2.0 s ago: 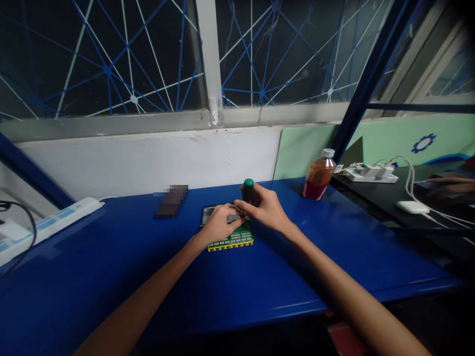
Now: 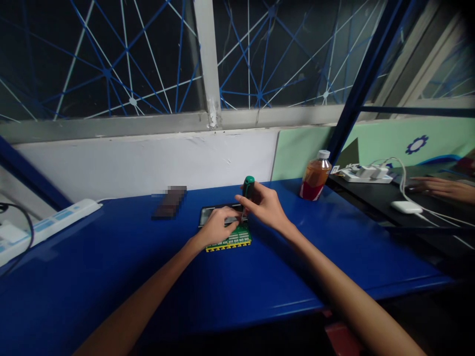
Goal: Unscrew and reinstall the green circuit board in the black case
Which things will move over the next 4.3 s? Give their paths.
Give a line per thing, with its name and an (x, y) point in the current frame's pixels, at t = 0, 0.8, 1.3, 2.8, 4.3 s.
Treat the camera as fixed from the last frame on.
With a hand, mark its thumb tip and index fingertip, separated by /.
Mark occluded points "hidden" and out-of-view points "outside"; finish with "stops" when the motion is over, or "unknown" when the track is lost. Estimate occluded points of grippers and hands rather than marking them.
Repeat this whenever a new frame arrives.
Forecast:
green and black screwdriver: (246, 194) (260, 183) (282, 173) (229, 209) (226, 209)
left hand: (238, 222)/(247, 218) (238, 216)/(244, 213) (260, 213)/(264, 211) (225, 234)/(231, 232) (229, 234)/(231, 233)
right hand: (239, 197)/(241, 194) (251, 185)/(253, 182) (273, 173)/(275, 171) (221, 218)/(230, 216) (219, 220)/(229, 218)

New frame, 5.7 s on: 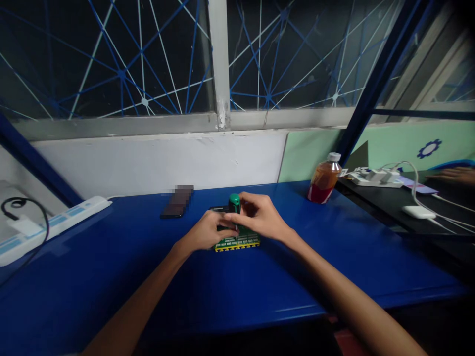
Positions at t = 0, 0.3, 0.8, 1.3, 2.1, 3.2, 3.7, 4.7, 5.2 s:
right hand: (228, 217)/(240, 215) (227, 219)/(240, 215) (230, 215)/(232, 209) (229, 219)/(235, 214) (229, 223)/(231, 216) (229, 218)/(231, 212) (228, 219)/(232, 216) (228, 219)/(229, 211) (228, 219)/(230, 213)

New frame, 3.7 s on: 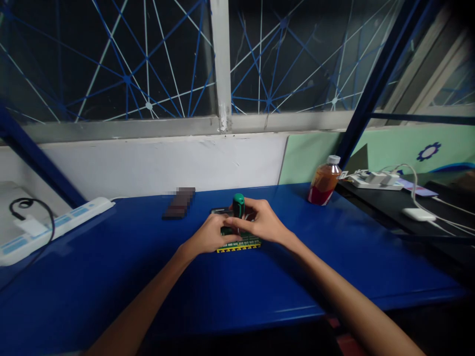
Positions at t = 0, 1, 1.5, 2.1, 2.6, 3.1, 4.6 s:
green and black screwdriver: (238, 211) (240, 211) (240, 211) (241, 211) (241, 211) (237, 212) (283, 179)
left hand: (241, 237)/(241, 234) (240, 238)/(241, 238) (241, 237)/(242, 235) (240, 236)/(242, 238) (241, 237)/(242, 235) (239, 236)/(241, 233) (252, 228)/(254, 228)
right hand: (230, 220)/(234, 217) (230, 220)/(231, 212) (230, 220)/(232, 214) (230, 220)/(232, 213) (229, 222)/(231, 215) (229, 222)/(233, 220) (270, 180)/(273, 183)

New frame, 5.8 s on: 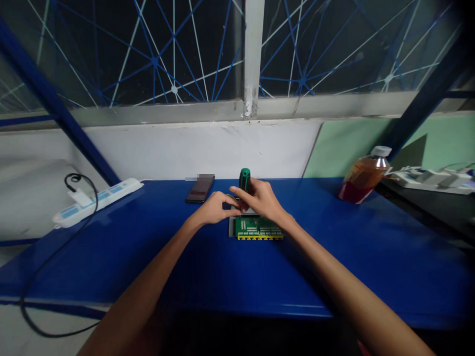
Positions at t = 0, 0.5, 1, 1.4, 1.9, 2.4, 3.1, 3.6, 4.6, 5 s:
right hand: (233, 189)/(243, 195) (235, 193)/(246, 198) (235, 193)/(249, 200) (237, 198)/(248, 198) stops

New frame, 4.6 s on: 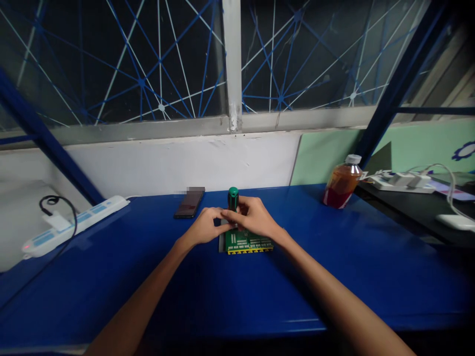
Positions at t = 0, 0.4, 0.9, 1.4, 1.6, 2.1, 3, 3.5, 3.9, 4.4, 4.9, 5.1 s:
green and black screwdriver: (233, 203) (233, 202) (233, 202) (234, 202) (234, 202) (235, 202) (233, 202) (235, 199) (238, 195) (290, 181) (291, 210) (290, 212)
left hand: (235, 225)/(237, 225) (235, 225)/(238, 224) (234, 225)/(237, 224) (235, 227)/(237, 225) (234, 226)/(237, 224) (234, 227)/(239, 225) (234, 226)/(237, 226) (235, 227)/(236, 226) (233, 229)/(236, 224) (241, 223)/(244, 222) (284, 225)/(289, 226) (281, 225)/(287, 225)
right hand: (226, 212)/(234, 217) (227, 212)/(233, 218) (226, 211)/(233, 217) (227, 213)/(232, 218) (228, 213)/(232, 217) (227, 212)/(232, 216) (227, 211)/(235, 215) (228, 208)/(233, 212) (231, 203)/(239, 208) (285, 180)/(295, 193) (288, 212)/(298, 217) (288, 214)/(297, 219)

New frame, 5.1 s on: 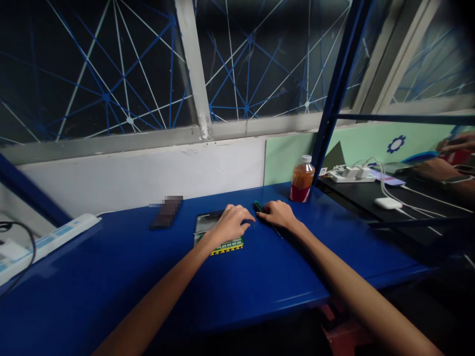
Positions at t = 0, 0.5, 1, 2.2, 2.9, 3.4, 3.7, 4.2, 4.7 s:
green and black screwdriver: (261, 211) (259, 209) (259, 209) hidden (249, 207) (249, 207) (249, 207) (249, 207) hidden
green circuit board with yellow ports: (225, 244) (225, 244) (225, 244) (225, 244) (225, 244) (223, 241) (223, 241) (223, 232) (224, 221)
left hand: (250, 224)/(256, 224) (211, 239)/(212, 231) (210, 257)/(211, 237) (213, 259)/(213, 235) (208, 264)/(207, 236) (207, 259)/(207, 236) (206, 258)/(206, 236) (205, 250)/(204, 227) (203, 234)/(203, 215)
right hand: (258, 213)/(268, 217) (255, 212)/(266, 214) (255, 213)/(263, 207) (242, 219)/(245, 210) (233, 256)/(238, 229) (236, 253)/(237, 228) (236, 251)/(238, 227) (237, 240)/(240, 219) (238, 229)/(241, 208)

